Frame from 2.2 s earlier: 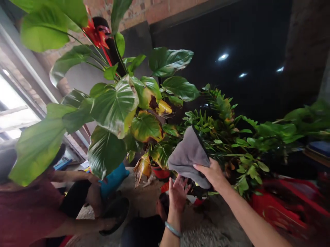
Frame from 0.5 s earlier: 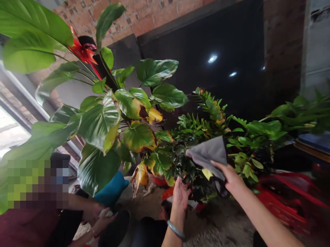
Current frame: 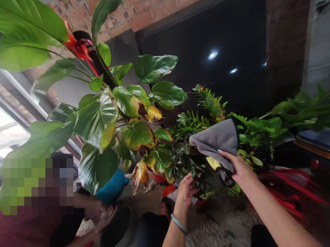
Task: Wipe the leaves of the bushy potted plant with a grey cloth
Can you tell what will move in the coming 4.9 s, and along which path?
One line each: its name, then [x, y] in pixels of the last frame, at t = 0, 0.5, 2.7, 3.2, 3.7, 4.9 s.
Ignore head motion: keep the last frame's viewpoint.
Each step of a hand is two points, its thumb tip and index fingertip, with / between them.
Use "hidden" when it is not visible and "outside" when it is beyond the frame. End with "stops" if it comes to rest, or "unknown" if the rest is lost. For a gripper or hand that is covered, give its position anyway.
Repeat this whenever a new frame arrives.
grey cloth: [217, 144] [222, 152] [197, 202] [190, 188] [182, 175] [171, 164]
left hand: [193, 177]/[192, 174] [194, 182]/[191, 178] [170, 171]/[178, 171] [168, 175]/[178, 175] [167, 176]/[177, 174] [161, 174]/[163, 170]
right hand: [217, 153]/[219, 153] [223, 160]/[222, 158] [199, 201]/[195, 194] [193, 189]/[189, 183] [187, 178]/[185, 173] [175, 169]/[176, 166]

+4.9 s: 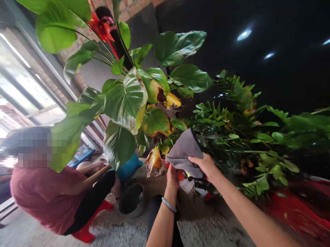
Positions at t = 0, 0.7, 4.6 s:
grey cloth: [186, 154] [194, 182] [197, 162]
left hand: [173, 162]/[176, 159] [167, 167]/[175, 166] [185, 167]/[189, 166]
right hand: [190, 160]/[191, 157] [194, 180]/[195, 179] [201, 167]/[202, 162]

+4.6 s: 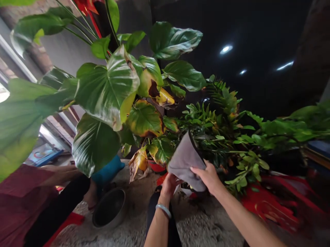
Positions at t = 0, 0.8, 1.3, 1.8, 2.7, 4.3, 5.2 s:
grey cloth: [187, 163] [219, 195] [220, 192] [221, 178] [225, 186] [212, 173] [195, 142]
left hand: [173, 169]/[177, 168] [186, 167]/[187, 169] [188, 169]/[187, 167] [191, 170]/[189, 167] [190, 190]/[184, 183] [207, 167]/[200, 164] [198, 144]/[190, 141]
right hand: [192, 169]/[192, 164] [222, 187]/[219, 184] [224, 190]/[226, 190] [221, 177]/[219, 173] [224, 191]/[225, 189] [231, 160]/[221, 162] [232, 161]/[220, 163]

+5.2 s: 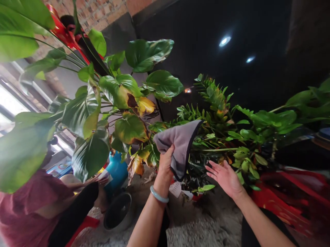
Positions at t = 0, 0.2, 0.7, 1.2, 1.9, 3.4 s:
grey cloth: [179, 144] [197, 191] [203, 189] [197, 181] [194, 192] [166, 180]
left hand: [179, 146]/[176, 144] [192, 179]/[188, 176] [198, 177]/[195, 175] [195, 175]/[191, 171] [187, 184]/[184, 176] [164, 181]/[161, 178]
right hand: [223, 159]/[212, 162] [220, 160]/[209, 163] [220, 161]/[210, 164] [220, 160]/[210, 162] [221, 160]/[208, 163] [213, 164]/[208, 164]

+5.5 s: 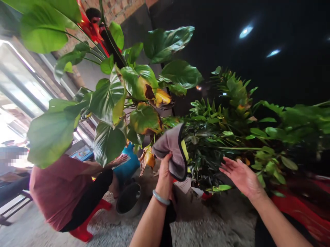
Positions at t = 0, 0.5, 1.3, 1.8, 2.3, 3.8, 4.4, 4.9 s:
grey cloth: [173, 149] [176, 144] [218, 181] [219, 184] [217, 172] [206, 158] [205, 180] [182, 164]
left hand: [172, 151]/[171, 148] [176, 149]/[177, 147] [212, 175]/[208, 166] [215, 179]/[212, 170] [215, 170]/[211, 162] [202, 160]/[198, 155] [202, 177]/[198, 169] [183, 169]/[180, 163]
right hand: [237, 158]/[228, 159] [240, 158]/[230, 158] [246, 157]/[230, 160] [242, 158]/[231, 160] [242, 159]/[229, 160] [244, 157]/[228, 158] [239, 158]/[226, 159] [238, 159]/[226, 159]

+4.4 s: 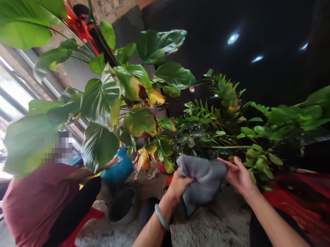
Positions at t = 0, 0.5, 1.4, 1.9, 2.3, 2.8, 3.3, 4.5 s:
grey cloth: [201, 180] [178, 165] [160, 152] [158, 162] [174, 176] [195, 196] [208, 179] [215, 175]
left hand: [198, 178]/[193, 169] [179, 170]/[176, 165] [158, 154]/[155, 149] [155, 165]/[152, 160] unknown

